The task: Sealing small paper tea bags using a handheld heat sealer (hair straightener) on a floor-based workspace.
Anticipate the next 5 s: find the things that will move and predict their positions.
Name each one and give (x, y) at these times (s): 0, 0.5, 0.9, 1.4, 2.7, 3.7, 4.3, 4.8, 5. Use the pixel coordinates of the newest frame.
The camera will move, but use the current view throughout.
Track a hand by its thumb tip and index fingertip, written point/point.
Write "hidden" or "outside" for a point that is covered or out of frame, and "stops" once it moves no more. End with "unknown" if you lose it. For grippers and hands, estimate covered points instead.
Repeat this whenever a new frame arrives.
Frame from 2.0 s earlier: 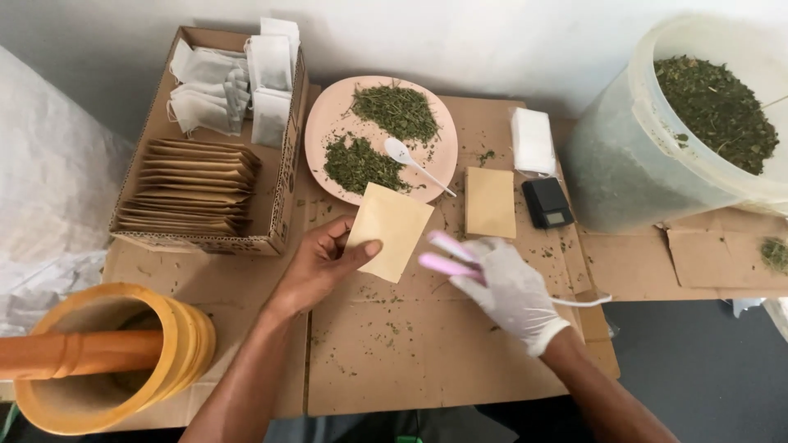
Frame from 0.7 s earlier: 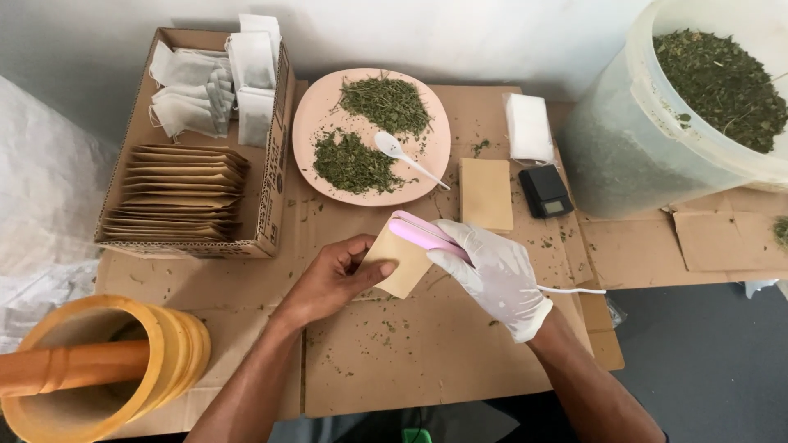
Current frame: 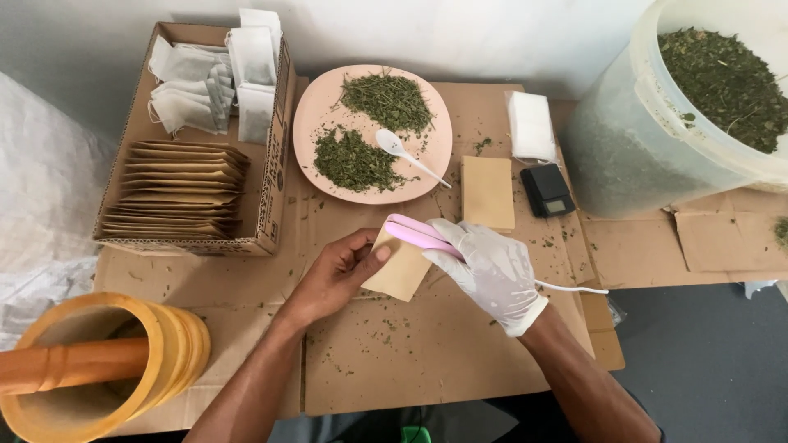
pink hair straightener: (430, 239) (434, 229) (435, 228) (437, 227) (445, 246) (436, 231) (430, 238) stops
brown paper pouch: (398, 262) (400, 256) (402, 258) (402, 252) (408, 251) (401, 253) stops
right hand: (428, 252)/(435, 225) (434, 239)/(439, 214) (433, 235)/(438, 208) (437, 240)/(442, 214) (453, 239)/(432, 238) (434, 245)/(437, 220) stops

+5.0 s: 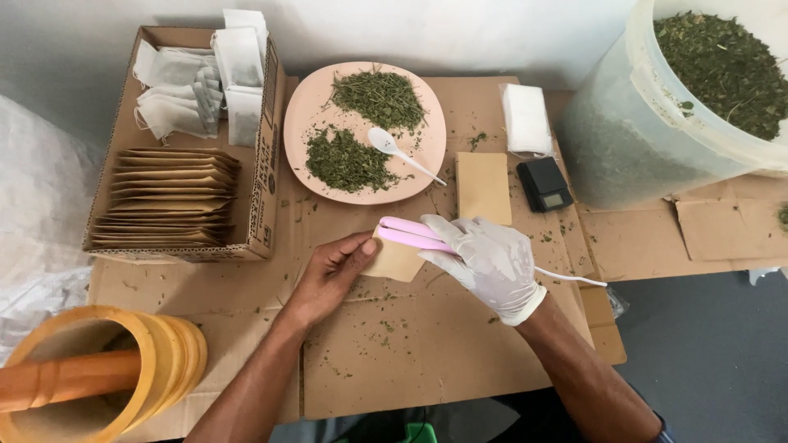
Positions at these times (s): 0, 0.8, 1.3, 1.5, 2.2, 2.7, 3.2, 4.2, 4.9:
pink hair straightener: (422, 237) (424, 237) (423, 238) (422, 237) (420, 237) (421, 237) (482, 197) (437, 258) (437, 258)
brown paper pouch: (394, 253) (394, 253) (394, 254) (394, 253) (392, 255) (391, 255) (394, 244) (354, 218) (364, 221)
left hand: (366, 249)/(387, 235) (367, 249)/(388, 235) (366, 249)/(387, 233) (366, 249)/(385, 234) (364, 249)/(385, 236) (365, 247)/(387, 235) (356, 243)/(378, 231) (319, 213)/(333, 209) (328, 211)/(341, 196)
right hand: (427, 244)/(425, 219) (425, 244)/(426, 223) (427, 245)/(427, 220) (424, 245)/(426, 220) (423, 244)/(425, 219) (422, 246)/(426, 220) (469, 213)/(486, 180) (418, 234)/(418, 213) (399, 232)/(401, 227)

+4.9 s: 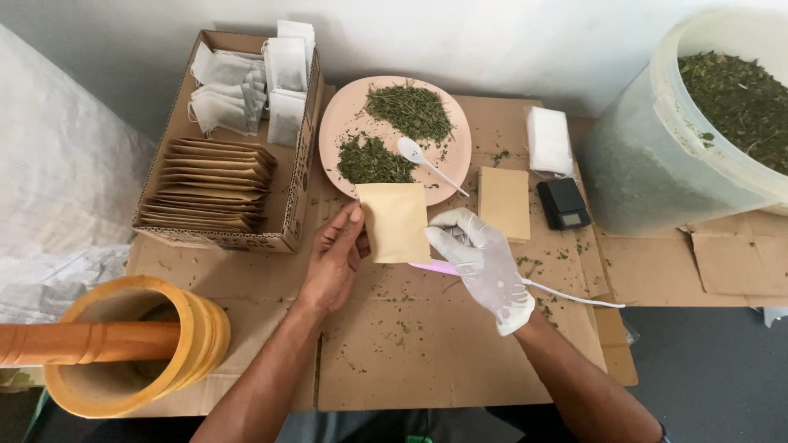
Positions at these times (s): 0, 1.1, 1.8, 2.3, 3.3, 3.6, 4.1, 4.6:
brown paper pouch: (394, 223) (384, 142) (228, 107) (226, 128) hidden hidden hidden hidden
left hand: (362, 210)/(374, 198) (344, 124)/(359, 121) (201, 92)/(203, 73) (199, 121)/(206, 107) (268, 122)/(248, 126) (273, 142)/(245, 137) (269, 148)/(237, 147) (252, 119)/(245, 128)
right hand: (426, 235)/(428, 231) (497, 192)/(500, 172) (506, 251)/(502, 237) (496, 257)/(492, 244) (489, 263)/(482, 254) (478, 261)/(476, 249) (478, 261)/(477, 251) (484, 265)/(479, 256)

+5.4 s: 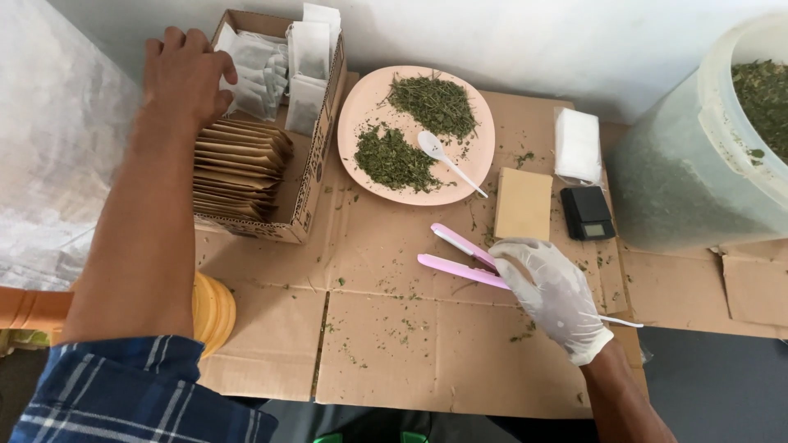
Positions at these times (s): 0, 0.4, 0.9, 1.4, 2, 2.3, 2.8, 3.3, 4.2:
white tea bag with string: (240, 103) (240, 103) (249, 95) (387, 104) (490, 231) (484, 244) (474, 255) (484, 260) (472, 265)
left hand: (222, 94)/(225, 81) (230, 95)/(232, 75) (225, 80)/(225, 77) (366, 96)/(368, 86) (479, 218)/(471, 218) (469, 220)/(457, 217) (447, 239)/(455, 234) (399, 225)/(402, 220) (462, 281)/(445, 216)
right hand: (501, 270)/(495, 254) (499, 270)/(493, 257) (502, 271)/(496, 256) (507, 264)/(499, 248) (492, 249)/(506, 230) (496, 253)/(497, 245) (489, 257)/(490, 251) (498, 258)/(495, 254) (490, 266)/(485, 265)

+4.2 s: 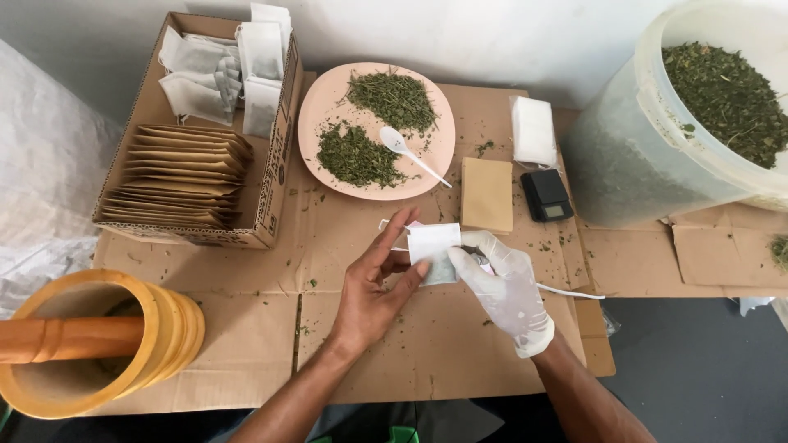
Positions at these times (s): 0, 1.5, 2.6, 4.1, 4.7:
pink hair straightener: (448, 252) (445, 260) (437, 267) (430, 262) (411, 228)
white tea bag with string: (435, 253) (398, 256) (414, 269) (410, 257) (391, 225)
left hand: (427, 269)/(406, 207) (383, 264)/(390, 218) (394, 274)/(411, 228) (400, 274)/(400, 218) (389, 240)/(387, 188)
right hand: (454, 253)/(449, 252) (440, 287)/(446, 242) (436, 282)/(441, 253) (429, 274)/(434, 247) (409, 239)/(413, 214)

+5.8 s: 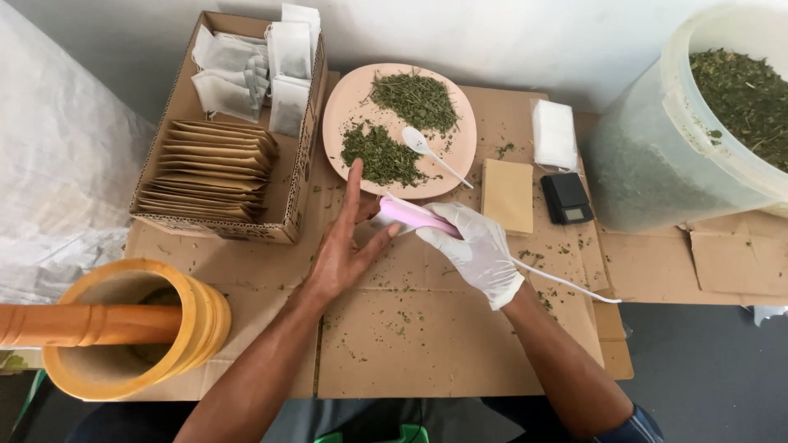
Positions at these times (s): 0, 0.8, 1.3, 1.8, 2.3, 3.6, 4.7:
left hand: (391, 234)/(356, 172) (395, 232)/(396, 229) (397, 236)/(396, 236) (398, 236)/(396, 240) stops
right hand: (422, 234)/(425, 213) (420, 233)/(419, 223) (413, 236)/(420, 216) (411, 239)/(419, 217) (413, 240)/(419, 219) (416, 238)/(415, 228) (416, 240)/(422, 218)

